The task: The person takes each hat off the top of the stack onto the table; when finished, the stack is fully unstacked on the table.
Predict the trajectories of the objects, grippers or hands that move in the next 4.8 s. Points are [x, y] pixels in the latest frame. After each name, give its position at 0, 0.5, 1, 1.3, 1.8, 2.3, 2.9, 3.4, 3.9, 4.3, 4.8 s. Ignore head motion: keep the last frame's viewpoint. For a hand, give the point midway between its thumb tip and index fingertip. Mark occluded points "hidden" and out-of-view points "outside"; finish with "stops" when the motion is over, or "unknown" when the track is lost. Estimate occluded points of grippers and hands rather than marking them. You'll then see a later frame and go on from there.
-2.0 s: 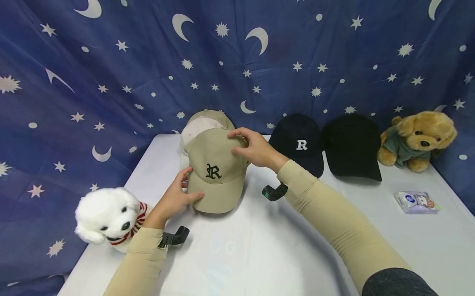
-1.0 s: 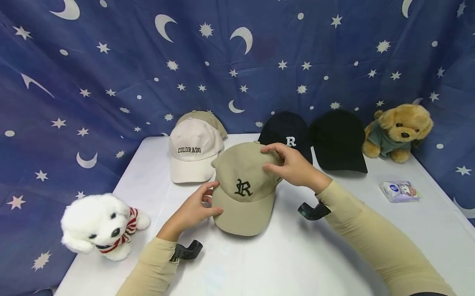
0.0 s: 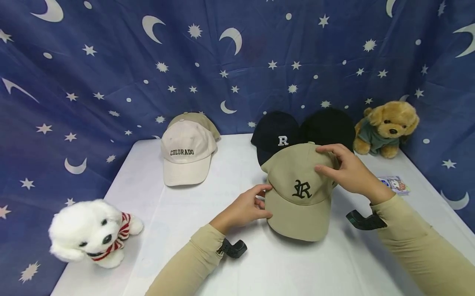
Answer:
khaki cap with black gothic R: [300, 191] [325, 188] [342, 190] [347, 193] [360, 193] [366, 195] [361, 196] [360, 196] stops
left hand: [272, 201] [298, 199] [316, 204] [326, 209] [338, 210] [343, 212] [337, 213] [338, 212] [306, 188] [254, 170] [212, 171]
right hand: [315, 159] [343, 153] [357, 154] [362, 157] [371, 156] [378, 158] [373, 161] [374, 159] [372, 142] [349, 136] [313, 143]

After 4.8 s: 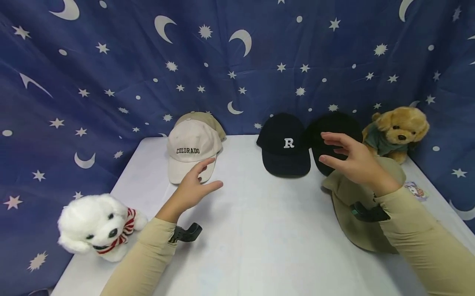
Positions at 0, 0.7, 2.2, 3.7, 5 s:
off-white COLORADO cap: [193, 150] [193, 150] [193, 150] [199, 161] [210, 171]
left hand: [218, 171] [182, 162] [175, 161] [184, 172] [193, 178]
right hand: [320, 146] [275, 155] [225, 158] [218, 147] [223, 151]

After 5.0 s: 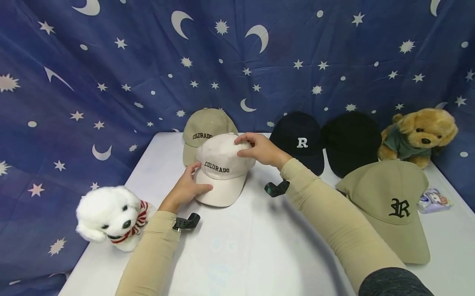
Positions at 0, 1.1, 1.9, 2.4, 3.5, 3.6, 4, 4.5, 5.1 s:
off-white COLORADO cap: [222, 169] [260, 171] [283, 180] [292, 185] [309, 196] [310, 197] [314, 199] [316, 199] [320, 205]
left hand: [205, 174] [235, 180] [256, 191] [264, 197] [279, 208] [280, 209] [285, 211] [288, 212] [292, 218]
right hand: [236, 149] [273, 142] [295, 147] [303, 152] [317, 165] [319, 166] [323, 168] [326, 169] [330, 173]

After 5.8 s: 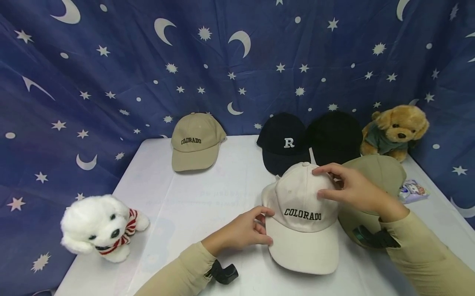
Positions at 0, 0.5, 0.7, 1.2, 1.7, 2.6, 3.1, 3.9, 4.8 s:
off-white COLORADO cap: [302, 216] [297, 215] [296, 213] [296, 208] [296, 203] stops
left hand: [273, 229] [270, 228] [270, 224] [270, 219] [270, 214] [269, 186] [272, 190] [268, 186] [274, 213]
right hand: [314, 184] [310, 182] [309, 180] [309, 176] [307, 170] [307, 168] [308, 169] [315, 169] [313, 168]

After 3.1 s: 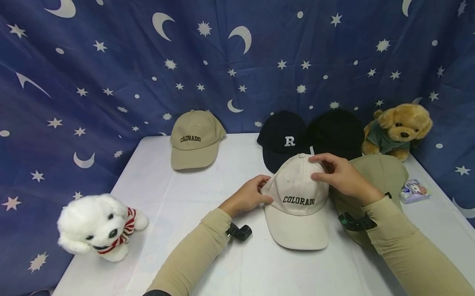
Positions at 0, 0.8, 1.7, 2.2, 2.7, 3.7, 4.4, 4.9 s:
left hand: [272, 189] [269, 186] [274, 212] [276, 212] [264, 202] [214, 168] [186, 150] [176, 151]
right hand: [310, 168] [316, 169] [314, 167] [317, 166] [320, 159] [275, 148] [232, 143] [214, 149]

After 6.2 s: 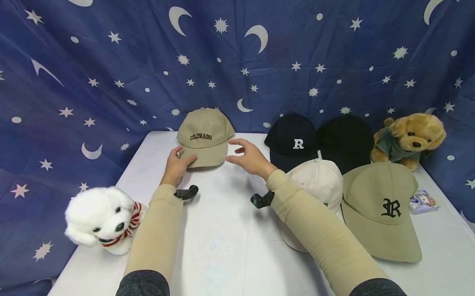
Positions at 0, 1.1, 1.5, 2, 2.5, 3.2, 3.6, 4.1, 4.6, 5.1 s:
khaki COLORADO cap: [205, 137] [206, 140] [210, 143] [210, 145] [211, 147] [216, 150] [222, 156] [228, 163] [233, 170] [234, 177]
left hand: [187, 150] [190, 154] [193, 157] [195, 158] [196, 159] [200, 161] [203, 165] [205, 171] [208, 182] [207, 191]
right hand: [227, 150] [232, 151] [230, 145] [227, 128] [223, 128] [227, 128] [231, 130] [237, 134] [236, 136] [237, 142]

